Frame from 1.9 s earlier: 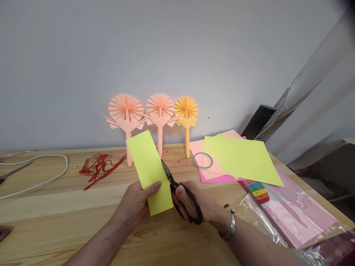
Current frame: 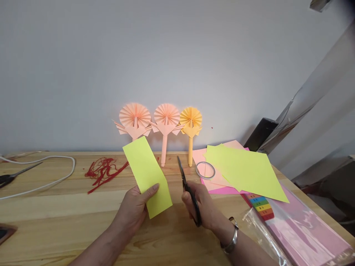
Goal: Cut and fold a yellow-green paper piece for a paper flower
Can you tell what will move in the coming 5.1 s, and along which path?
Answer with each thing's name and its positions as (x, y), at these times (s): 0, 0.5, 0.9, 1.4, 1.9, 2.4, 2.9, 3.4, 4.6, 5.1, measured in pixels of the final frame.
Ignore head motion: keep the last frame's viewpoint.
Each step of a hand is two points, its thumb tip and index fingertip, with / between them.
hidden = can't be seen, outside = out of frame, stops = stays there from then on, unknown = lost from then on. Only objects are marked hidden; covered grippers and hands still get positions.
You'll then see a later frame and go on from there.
folded yellow-green paper strip: (149, 175) (153, 181) (158, 187) (154, 184) (152, 182) (153, 184) (153, 183) (153, 183) (158, 185) (158, 188)
black scissors with large loop handles: (186, 186) (187, 182) (185, 185) (185, 184) (183, 192) (182, 194) (182, 194) (182, 194) (181, 193) (178, 194)
left hand: (160, 185)/(162, 182) (166, 192)/(170, 188) (162, 187)/(165, 184) (158, 183)/(160, 183) (154, 181)/(157, 180) (155, 182)/(159, 180) (156, 183)/(158, 181) (155, 182)/(159, 181) (160, 187)/(165, 185) (162, 187)/(165, 188)
right hand: (178, 194)/(188, 201) (171, 203)/(180, 197) (172, 205)/(180, 199) (170, 212)/(181, 198) (204, 186)/(188, 220) (201, 188)/(186, 221) (194, 191)/(187, 221) (193, 192)/(185, 221) (193, 189)/(183, 219) (190, 196)/(179, 220)

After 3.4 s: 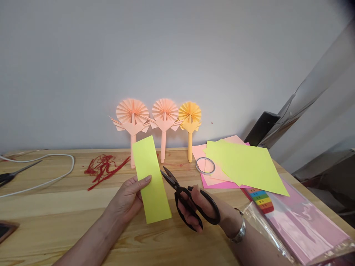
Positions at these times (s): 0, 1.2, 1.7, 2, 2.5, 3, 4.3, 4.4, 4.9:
folded yellow-green paper strip: (151, 179) (156, 181) (156, 184) stops
left hand: (154, 178)/(158, 177) (159, 183)/(164, 181) stops
right hand: (192, 187)/(184, 216) (192, 185)/(182, 214) (189, 191)/(178, 215) (185, 193)/(183, 221) (183, 191)/(186, 225) (182, 190)/(183, 222) (181, 189)/(181, 220) stops

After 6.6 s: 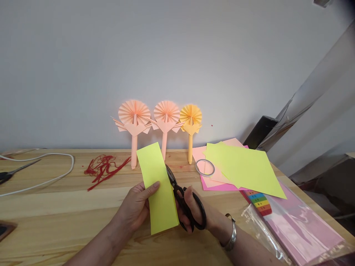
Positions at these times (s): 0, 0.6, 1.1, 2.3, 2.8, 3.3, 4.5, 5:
right hand: (190, 188)/(179, 216) (190, 187)/(184, 223) (185, 187)/(185, 226) (184, 188)/(179, 214) (190, 188)/(178, 212) (190, 188)/(179, 214) (183, 190)/(186, 219) (185, 190)/(181, 211)

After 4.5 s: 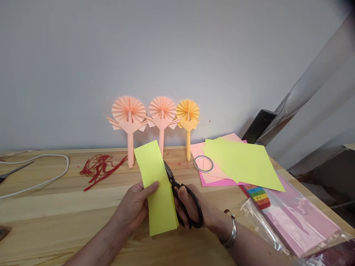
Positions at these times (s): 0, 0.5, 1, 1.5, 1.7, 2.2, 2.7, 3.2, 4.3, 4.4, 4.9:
right hand: (180, 187)/(183, 216) (181, 187)/(178, 209) (187, 185)/(178, 211) (186, 186)/(180, 212) (187, 188)/(185, 218) (182, 187)/(184, 219) (180, 187)/(181, 215) (180, 186)/(181, 214) (186, 185)/(180, 209) stops

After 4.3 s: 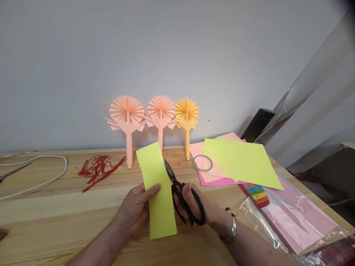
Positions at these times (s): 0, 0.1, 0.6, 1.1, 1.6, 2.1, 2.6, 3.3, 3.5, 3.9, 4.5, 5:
left hand: (162, 185)/(166, 184) (162, 185)/(166, 184) (163, 187)/(168, 186) (163, 187)/(168, 186) (163, 187)/(168, 187) (163, 187)/(167, 185) (163, 186)/(167, 185) (163, 188)/(168, 187) (165, 189)/(170, 189) stops

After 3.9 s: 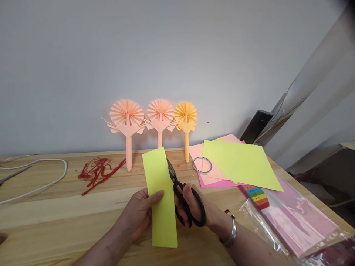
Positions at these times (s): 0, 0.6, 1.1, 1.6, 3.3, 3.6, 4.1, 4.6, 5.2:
folded yellow-green paper strip: (161, 195) (161, 196) (161, 196) (161, 196) (155, 203) (156, 205) stops
black scissors with large loop handles: (177, 185) (177, 185) (177, 185) (177, 185) (172, 192) stops
left hand: (165, 191)/(171, 193) (165, 191)/(171, 194) (165, 192)/(171, 194) (165, 192)/(171, 192) (155, 182)/(159, 183) stops
right hand: (186, 184)/(177, 208) (183, 186)/(176, 210) (183, 185)/(175, 210) (181, 185)/(176, 210) (175, 201)/(176, 217) (177, 194)/(178, 217) (182, 191)/(182, 227) (176, 191)/(184, 230) (175, 192)/(179, 227)

